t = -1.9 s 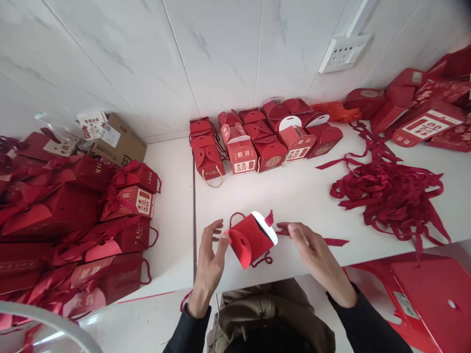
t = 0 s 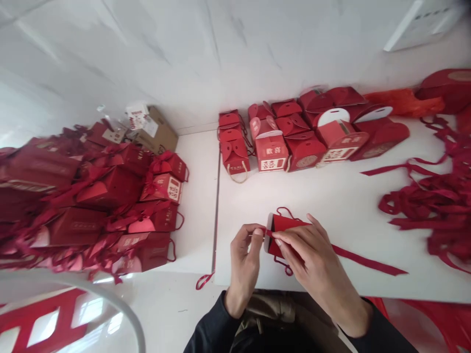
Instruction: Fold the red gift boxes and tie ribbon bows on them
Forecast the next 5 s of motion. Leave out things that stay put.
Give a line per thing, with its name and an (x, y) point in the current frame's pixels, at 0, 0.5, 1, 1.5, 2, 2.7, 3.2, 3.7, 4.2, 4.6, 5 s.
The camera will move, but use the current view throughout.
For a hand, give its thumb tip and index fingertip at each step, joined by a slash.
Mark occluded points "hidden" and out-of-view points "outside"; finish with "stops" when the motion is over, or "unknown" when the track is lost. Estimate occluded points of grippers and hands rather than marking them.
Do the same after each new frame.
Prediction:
red gift box with red cord handles: (284, 233) (291, 241) (292, 240) (292, 240) (295, 241) (299, 243) stops
red satin ribbon: (340, 251) (262, 234) (282, 233) (318, 240) (314, 213) (299, 237) (303, 229) (302, 237) (304, 235) (306, 225) (310, 226)
left hand: (262, 228)/(267, 233) (217, 219)/(221, 224) (215, 217)/(212, 220) (264, 223)/(273, 222) (313, 240)/(308, 240) (295, 236)/(319, 238) (287, 235)/(298, 228) (252, 224)/(265, 227) (265, 224)/(272, 219) (296, 234)/(292, 230) (290, 228)/(297, 230)
right hand: (282, 241)/(275, 237) (304, 258)/(314, 222) (322, 257)/(318, 247) (346, 257)/(339, 251) (317, 243)/(291, 216) (306, 227)/(290, 228) (324, 230)/(321, 237) (342, 247)/(341, 252) (341, 255)/(335, 254) (309, 239)/(299, 234) (321, 238)/(312, 220)

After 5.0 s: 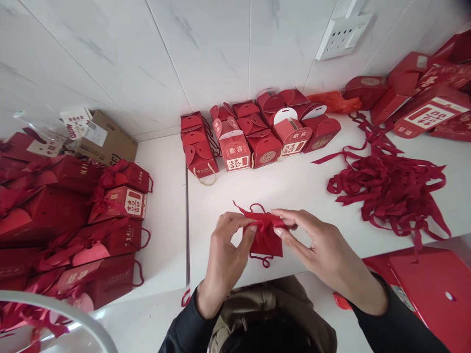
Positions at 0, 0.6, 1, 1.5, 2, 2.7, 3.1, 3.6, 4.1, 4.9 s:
red satin ribbon: (263, 220) (263, 222) (260, 219) (254, 221) (256, 222) (260, 224) (257, 220) (263, 221) (260, 229) (269, 226)
left hand: (253, 224)/(259, 225) (256, 224)/(255, 215) (257, 237)/(262, 230) (254, 229)/(255, 228) (263, 235)/(259, 236) (257, 231)/(253, 235) (256, 229)/(261, 227) (259, 228)/(262, 227) (274, 236)/(275, 245) (275, 226)/(278, 235)
right hand: (278, 228)/(269, 213) (268, 230)/(267, 232) (269, 227)/(264, 228) (261, 230)/(256, 223) (263, 226)/(265, 231) (264, 228)/(266, 229) (264, 228)/(259, 227) (269, 232)/(264, 235) (268, 229)/(261, 231) (277, 226)/(276, 229)

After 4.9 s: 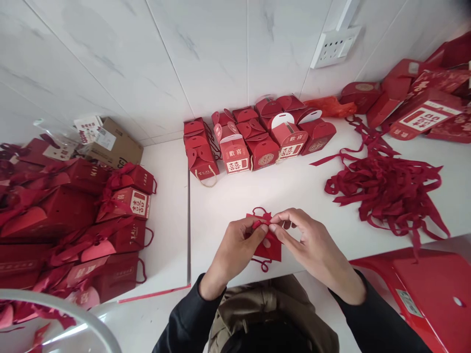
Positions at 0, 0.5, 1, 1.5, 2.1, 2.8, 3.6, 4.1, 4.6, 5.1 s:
red satin ribbon: (266, 224) (266, 225) (268, 227) (267, 226) (267, 228) (264, 235) (266, 236) (267, 229) (268, 229) (263, 235)
left hand: (271, 223)/(275, 232) (271, 226)/(272, 226) (263, 230)/(268, 226) (261, 235)/(271, 227) (256, 230)/(269, 227) (244, 249)/(249, 237) (255, 259)/(263, 256) (258, 254)/(266, 253) (259, 258)/(257, 245) (242, 247)/(247, 251)
right hand: (273, 224)/(273, 226) (272, 236)/(270, 235) (280, 227)/(275, 227) (271, 227)/(267, 226) (278, 218)/(265, 224) (281, 224)/(281, 233) (272, 230)/(274, 234) (269, 220)/(270, 225) (273, 223)/(263, 219) (277, 219)/(277, 223)

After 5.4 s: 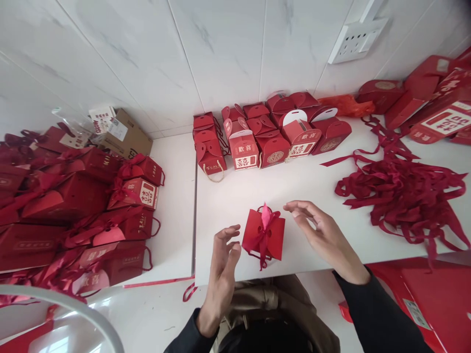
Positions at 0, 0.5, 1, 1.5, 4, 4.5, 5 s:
red gift box with red cord handles: (263, 234) (265, 241) (270, 234) (266, 239) (15, 263) (29, 251) (40, 242)
red satin ribbon: (264, 230) (265, 233) (271, 230) (266, 236) outside hidden hidden
left hand: (234, 243)/(237, 234) (258, 263)/(248, 213) (249, 210)/(260, 202) (273, 218)/(267, 219) (37, 265)/outside unknown
right hand: (291, 211)/(285, 210) (297, 233)/(295, 229) (281, 261)/(286, 260) (280, 261)/(278, 259) unknown

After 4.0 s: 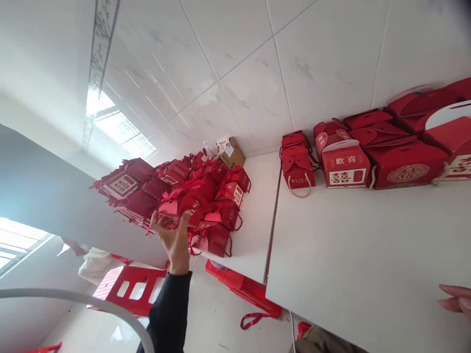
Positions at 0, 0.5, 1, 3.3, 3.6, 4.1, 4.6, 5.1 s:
red gift box with gold cord handles: (298, 169) (298, 169) (298, 169) (298, 169) (298, 169) (298, 169) (349, 258) (353, 263)
red satin ribbon: hidden hidden hidden (449, 302) (457, 310) (450, 328) outside outside

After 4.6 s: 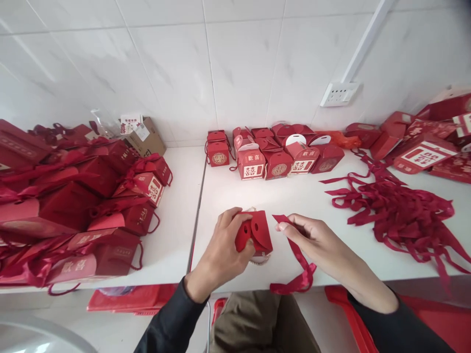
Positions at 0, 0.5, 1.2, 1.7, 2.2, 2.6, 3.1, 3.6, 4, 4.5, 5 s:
red gift box with gold cord handles: (253, 234) (255, 237) (252, 241) (253, 240) (253, 239) (246, 239) (246, 237) (248, 237) (264, 247) (271, 252) (274, 255)
red satin ribbon: (302, 267) (302, 273) (272, 273) (271, 273) (269, 272) (251, 242) (251, 231) (274, 232) (268, 217) (260, 220) (268, 214)
left hand: (247, 240)/(253, 217) (255, 231)/(262, 224) (247, 224)/(250, 224) (241, 233)/(237, 216) (235, 220)/(237, 227) (199, 196)/(196, 203) (183, 195)/(180, 205) (235, 211)/(238, 204) (259, 220)/(260, 209) (264, 220)/(262, 214) (279, 220)/(273, 236)
right hand: (279, 222)/(287, 240) (269, 227)/(279, 247) (256, 219)/(252, 222) (250, 223)/(248, 231) (249, 222)/(245, 219) (271, 244)/(270, 227) (276, 249)/(277, 254) (295, 236)/(291, 237) (271, 211)/(264, 201) (267, 220)/(257, 203) (281, 212)/(275, 208)

